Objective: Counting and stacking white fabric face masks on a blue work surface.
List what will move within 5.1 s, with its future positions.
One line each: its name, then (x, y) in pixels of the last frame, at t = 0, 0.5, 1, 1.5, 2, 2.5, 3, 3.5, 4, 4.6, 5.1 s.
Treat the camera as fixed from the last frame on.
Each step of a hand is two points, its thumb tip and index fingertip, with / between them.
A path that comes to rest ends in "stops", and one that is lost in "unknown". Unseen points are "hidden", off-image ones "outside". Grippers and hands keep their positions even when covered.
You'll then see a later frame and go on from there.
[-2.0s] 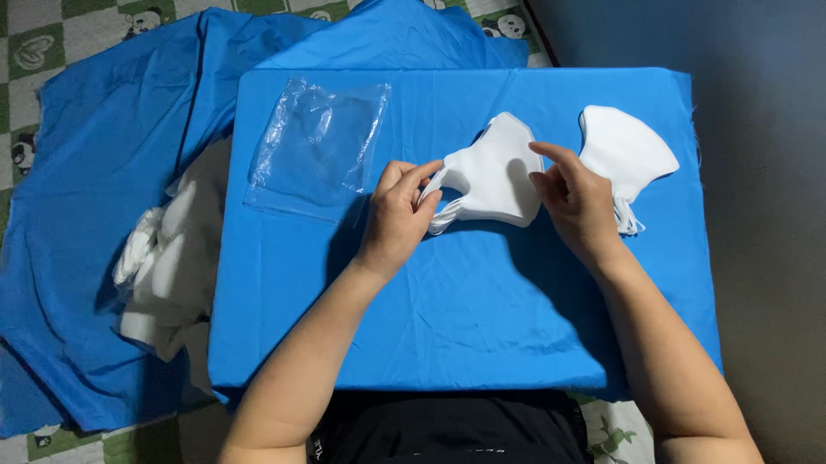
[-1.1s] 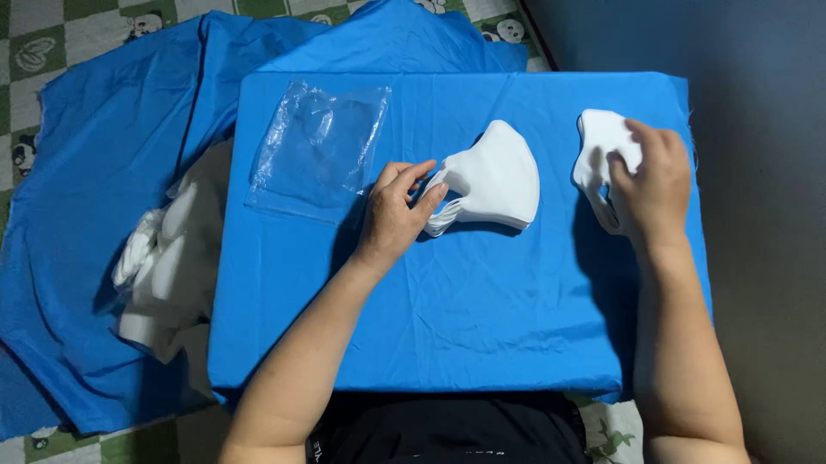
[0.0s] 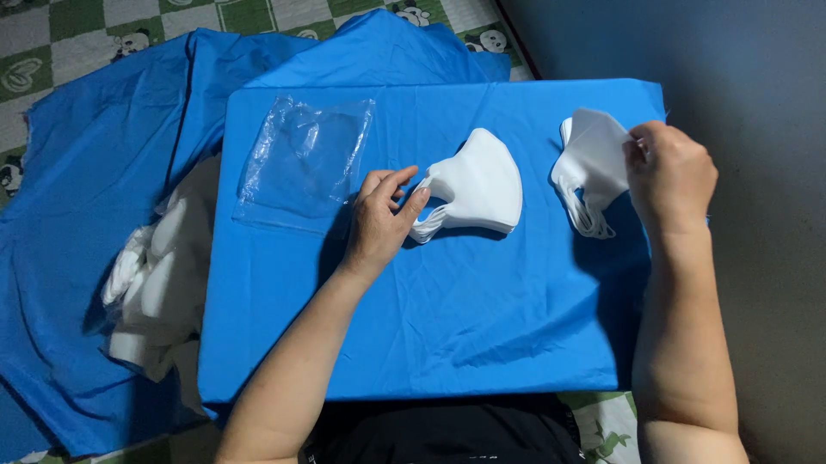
white face mask: (599, 155) (502, 179) (485, 173) (479, 180) (480, 181) (480, 181) (480, 181) (480, 181) (480, 181) hidden hidden
white face mask: hidden (600, 157) (600, 157) (600, 157) (600, 157) (596, 156) (594, 158) (597, 157) (589, 133) (499, 165) (480, 176)
left hand: (424, 192)/(415, 167) (451, 223)/(438, 157) (425, 196)/(426, 165) (419, 201)/(426, 171) (429, 196)/(418, 167) (425, 193)/(417, 166) (426, 193)/(417, 166) (426, 194)/(417, 166) (427, 190)/(415, 157) (434, 198)/(423, 152) (423, 203)/(422, 168)
right hand: (634, 146)/(634, 139) (548, 183)/(548, 153) (525, 175)/(520, 140) (519, 181)/(506, 166) (592, 155)/(595, 122) (600, 166)/(639, 115) (600, 167)/(627, 127) (608, 162)/(634, 129) (621, 118)/(624, 116) (539, 165)/(543, 137) (515, 176)/(510, 153)

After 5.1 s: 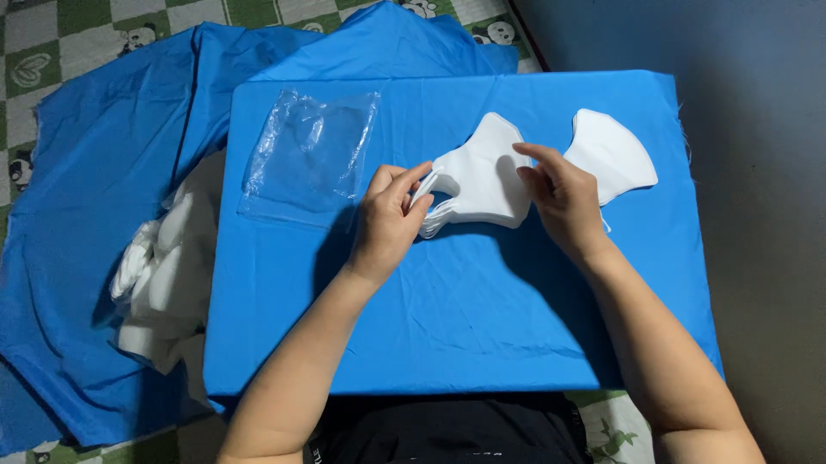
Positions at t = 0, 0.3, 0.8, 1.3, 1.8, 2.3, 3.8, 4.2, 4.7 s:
white face mask: (608, 155) (608, 155) (608, 155) (608, 150) (607, 151) (600, 138) (486, 169) stops
right hand: (523, 170)/(518, 147) (519, 176)/(507, 168) (611, 152)/(631, 109) (604, 161)/(647, 115) (604, 162)/(643, 134) (632, 140)/(632, 131) (525, 173)/(516, 149) (523, 175)/(510, 160) (596, 151)/(608, 115)

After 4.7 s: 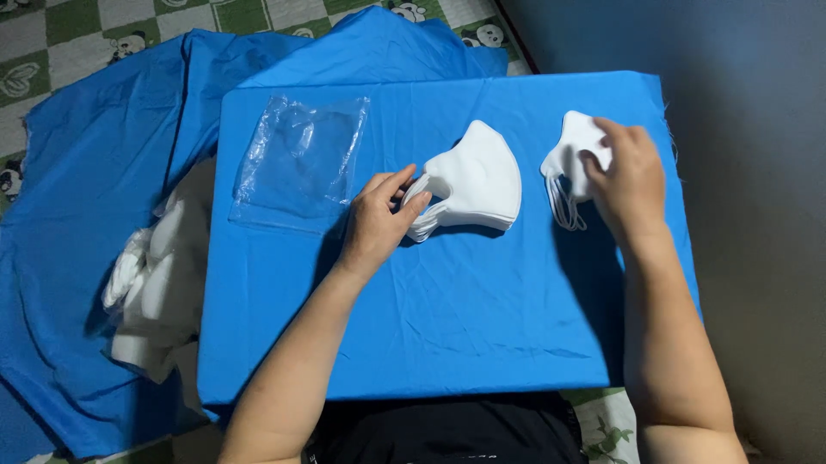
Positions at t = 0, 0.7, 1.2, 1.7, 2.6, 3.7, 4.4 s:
white face mask: (586, 157) (587, 155) (586, 154) (590, 146) (488, 168) (478, 175) (476, 176)
right hand: (586, 155)/(596, 120) (593, 167)/(626, 122) (594, 166)/(623, 135) (625, 141)/(629, 137) (524, 171)/(529, 134) (518, 177)/(500, 166) (573, 158)/(575, 120)

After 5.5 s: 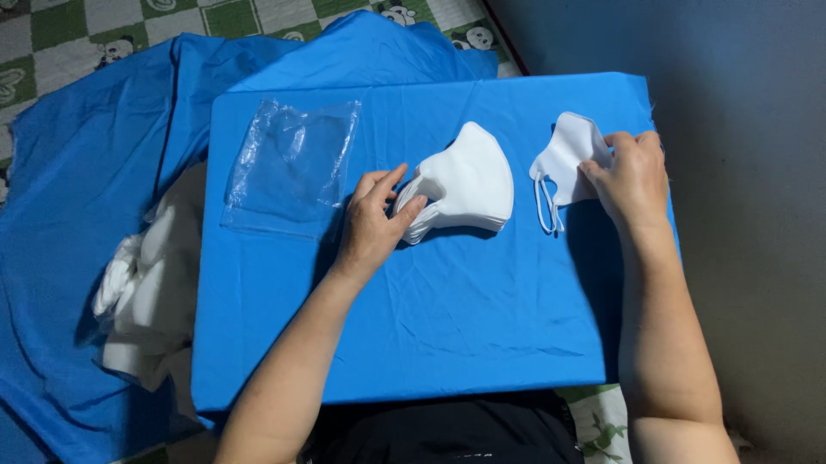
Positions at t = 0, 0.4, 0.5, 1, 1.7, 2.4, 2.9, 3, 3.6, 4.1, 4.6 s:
white face mask: (574, 159) (574, 131) (563, 136) (483, 177) (478, 171) (466, 175) (467, 176) (467, 176) hidden hidden hidden
left hand: (423, 200)/(403, 165) (423, 196)/(402, 153) (428, 202)/(406, 149) (428, 209)/(425, 168) (408, 193)/(407, 159) (409, 197)/(408, 161) (417, 198)/(402, 162) (420, 196)/(399, 160) (467, 176)/(430, 154) (481, 175)/(446, 152) (463, 204)/(455, 139)
right hand: (587, 167)/(608, 142) (612, 134)/(608, 130) (603, 147)/(599, 137) (520, 184)/(517, 161) (520, 174)/(525, 129) (509, 173)/(499, 147) (509, 168)/(512, 136) (503, 170)/(514, 132) (495, 179)/(510, 134) (495, 180)/(511, 133) (481, 197)/(497, 128)

